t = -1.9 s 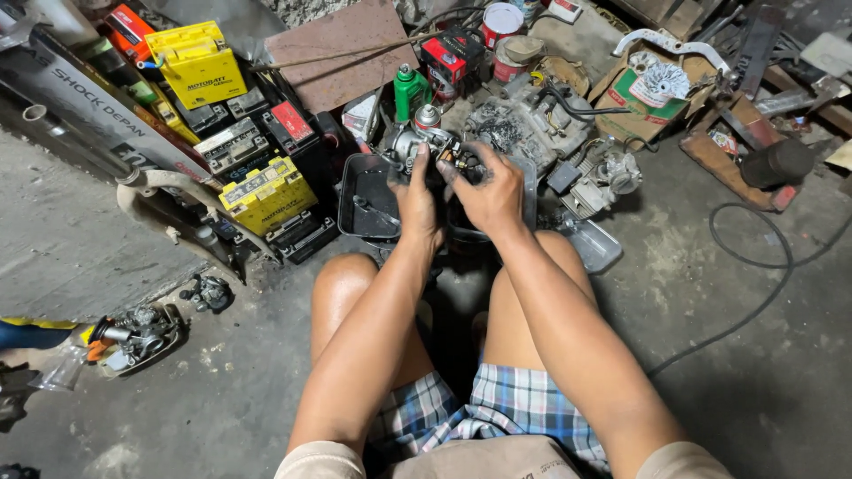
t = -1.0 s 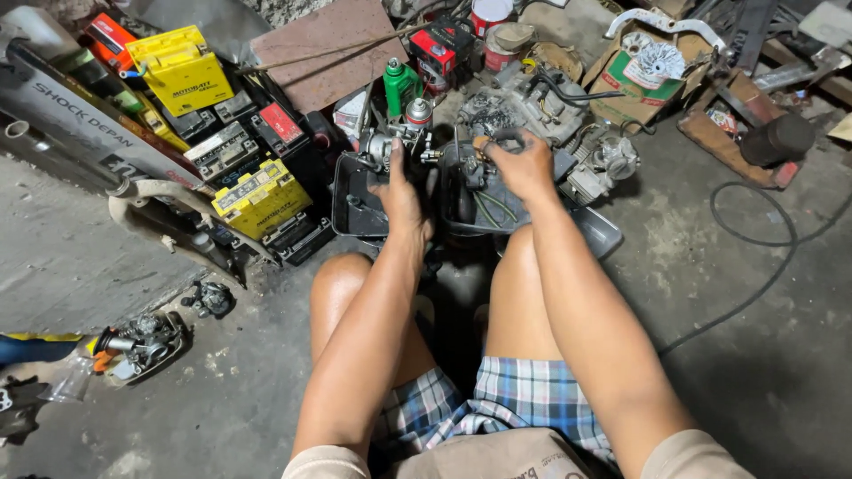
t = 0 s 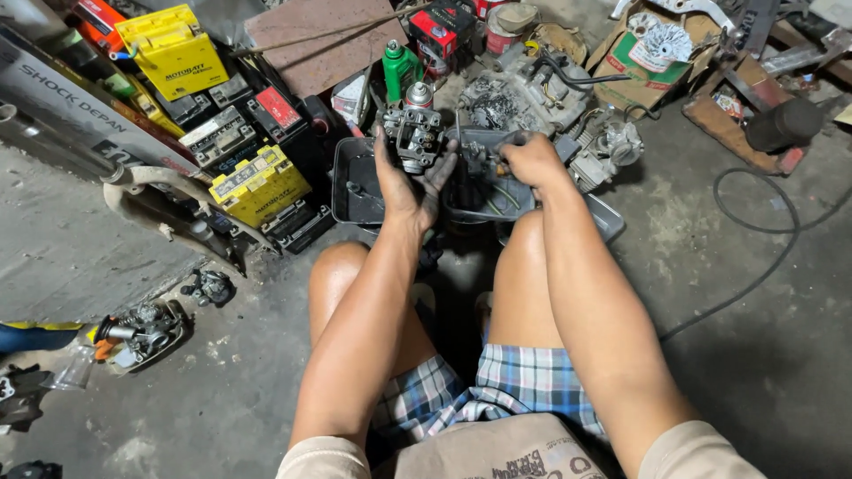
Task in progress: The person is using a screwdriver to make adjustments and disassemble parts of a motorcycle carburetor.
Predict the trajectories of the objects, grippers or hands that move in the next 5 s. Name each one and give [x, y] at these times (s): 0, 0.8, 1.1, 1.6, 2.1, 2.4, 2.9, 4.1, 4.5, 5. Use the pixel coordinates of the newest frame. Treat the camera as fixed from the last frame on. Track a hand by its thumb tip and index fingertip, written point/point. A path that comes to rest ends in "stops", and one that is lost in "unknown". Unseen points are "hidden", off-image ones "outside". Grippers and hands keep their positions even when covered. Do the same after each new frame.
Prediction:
left hand: [378, 124]/[425, 129] [375, 123]/[425, 130] [377, 124]/[426, 132] [379, 125]/[424, 132] [367, 128]/[428, 129] [368, 128]/[431, 129] [371, 129]/[432, 131] [380, 122]/[432, 129] [416, 121]/[383, 141] [424, 124]/[378, 141]
right hand: [499, 149]/[499, 150] [507, 142]/[496, 129] [501, 139]/[495, 120] [508, 130]/[501, 125] [503, 125]/[505, 118] [499, 126]/[503, 110] [498, 121]/[494, 123] [480, 140]/[480, 129] [468, 134]/[459, 149] [467, 133]/[462, 143]

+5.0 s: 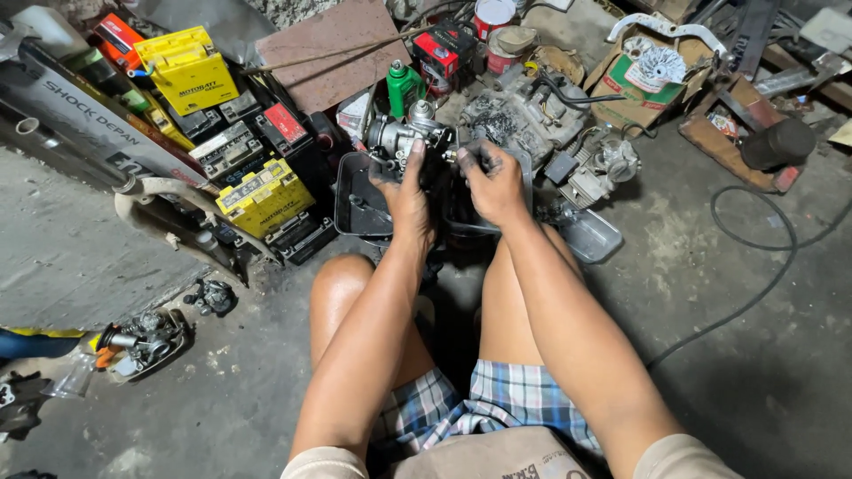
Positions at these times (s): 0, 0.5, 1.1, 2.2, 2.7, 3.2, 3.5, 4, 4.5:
metal carburetor body: [411, 142] [409, 141] [405, 140] [418, 140] [418, 142] [420, 138] [406, 126] [395, 125] [387, 128]
left hand: [424, 138]/[380, 155] [422, 135]/[373, 152] [403, 140]/[373, 162] [403, 135]/[390, 159] [377, 134]/[433, 136] [382, 129]/[426, 129] [392, 126]/[383, 141] [382, 124]/[363, 144] [376, 128]/[356, 152]
right hand: [466, 148]/[462, 158] [462, 147]/[458, 153] [459, 152]/[455, 152] [457, 149]/[458, 150] [465, 153]/[466, 147] [478, 142]/[479, 140] [510, 132]/[506, 135] [465, 194]/[477, 184] [458, 208]/[477, 197]

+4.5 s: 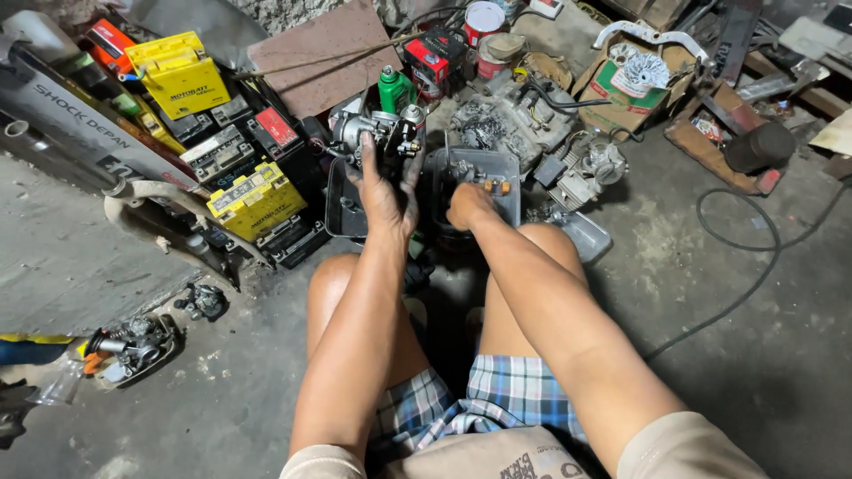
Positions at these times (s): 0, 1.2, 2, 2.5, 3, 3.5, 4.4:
metal carburetor body: [377, 132] [356, 150] [326, 144] [324, 145] [344, 138] [372, 125] [371, 132]
black-handled screwdriver: hidden [441, 177] [405, 171] [418, 167] [425, 180] [438, 171] [447, 170]
left hand: [366, 131]/[347, 155] [320, 135]/[357, 135] [282, 139]/[326, 125] [290, 147]/[335, 137] [319, 125]/[350, 129] [358, 116]/[350, 135] [375, 127]/[341, 147]
right hand: [449, 212]/[468, 200] [435, 172]/[426, 174] [462, 159]/[458, 150] [462, 180]/[460, 166] [473, 180]/[472, 174] [476, 179]/[480, 166] [496, 144]/[500, 136]

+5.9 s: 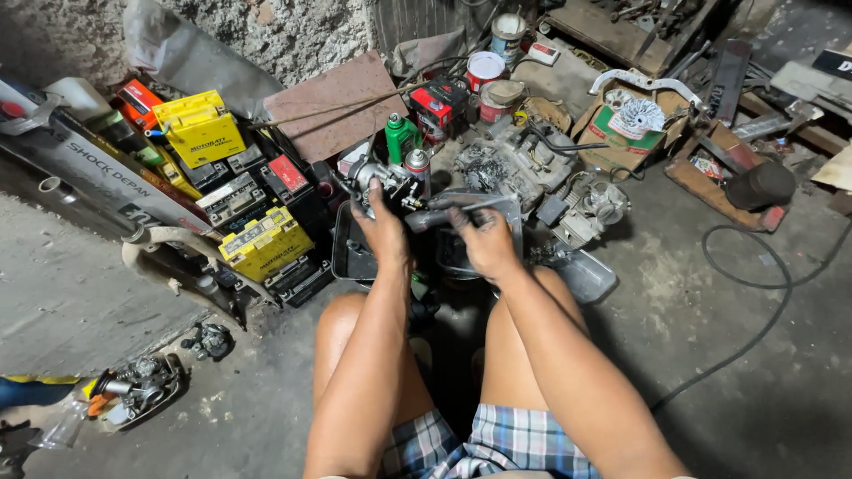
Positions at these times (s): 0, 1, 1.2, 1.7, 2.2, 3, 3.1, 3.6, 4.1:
metal carburetor body: [387, 184] [359, 178] stops
black-handled screwdriver: [450, 214] [435, 223] [430, 225] [434, 228] stops
left hand: [372, 182]/[353, 198] [336, 168]/[338, 191] [330, 171]/[334, 199] [336, 166]/[332, 195] [342, 167]/[332, 193] [353, 169]/[326, 188] stops
right hand: [440, 201]/[444, 202] [435, 235]/[427, 212] [436, 235]/[427, 217] [441, 235]/[430, 219] [438, 236]/[432, 218] [440, 239]/[431, 220] [441, 237]/[430, 220] [441, 238]/[431, 223] [443, 237]/[438, 226]

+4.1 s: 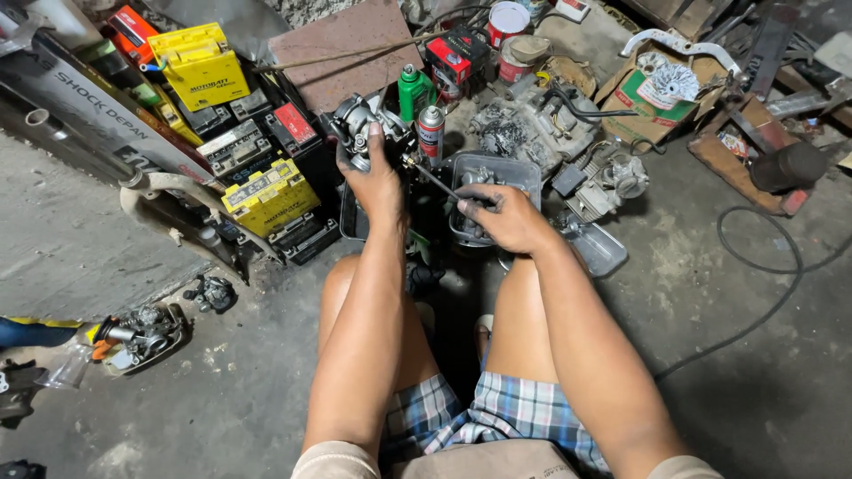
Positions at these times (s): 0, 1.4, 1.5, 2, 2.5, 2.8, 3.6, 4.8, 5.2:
metal carburetor body: [371, 130] [377, 127] [378, 126] [376, 123] [378, 125] [377, 125] [377, 126] [394, 127] [394, 126]
left hand: [375, 121]/[340, 139] [384, 122]/[342, 134] [387, 120]/[342, 130] [402, 121]/[345, 126] [396, 122]/[343, 128] [391, 124]/[340, 130] [389, 125]/[345, 134] [407, 131]/[364, 138] [410, 129]/[366, 137]

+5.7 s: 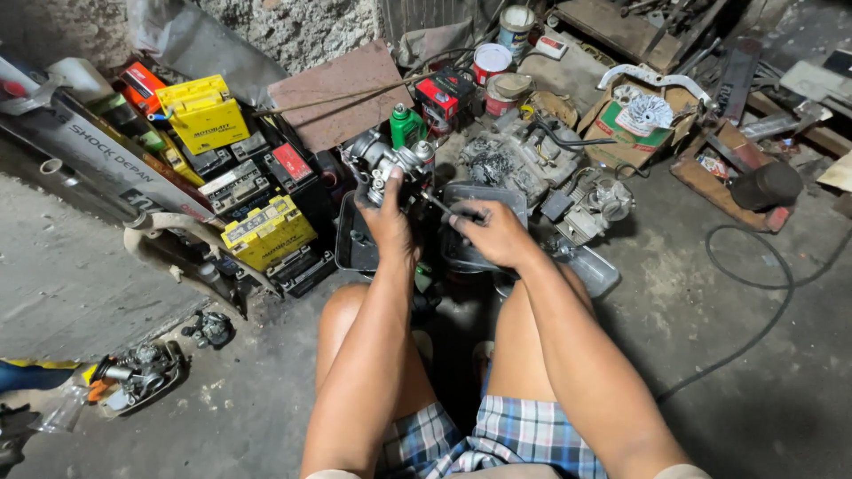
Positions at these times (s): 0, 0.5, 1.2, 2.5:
black-handled screwdriver: [451, 213] [469, 205] [467, 212] [446, 218]
left hand: [397, 165]/[366, 175] [376, 160]/[361, 177] [368, 163]/[372, 181] [363, 163]/[357, 180]
right hand: [454, 221]/[449, 212] [456, 196]/[450, 204] [478, 210]/[471, 206] [451, 225]/[445, 214]

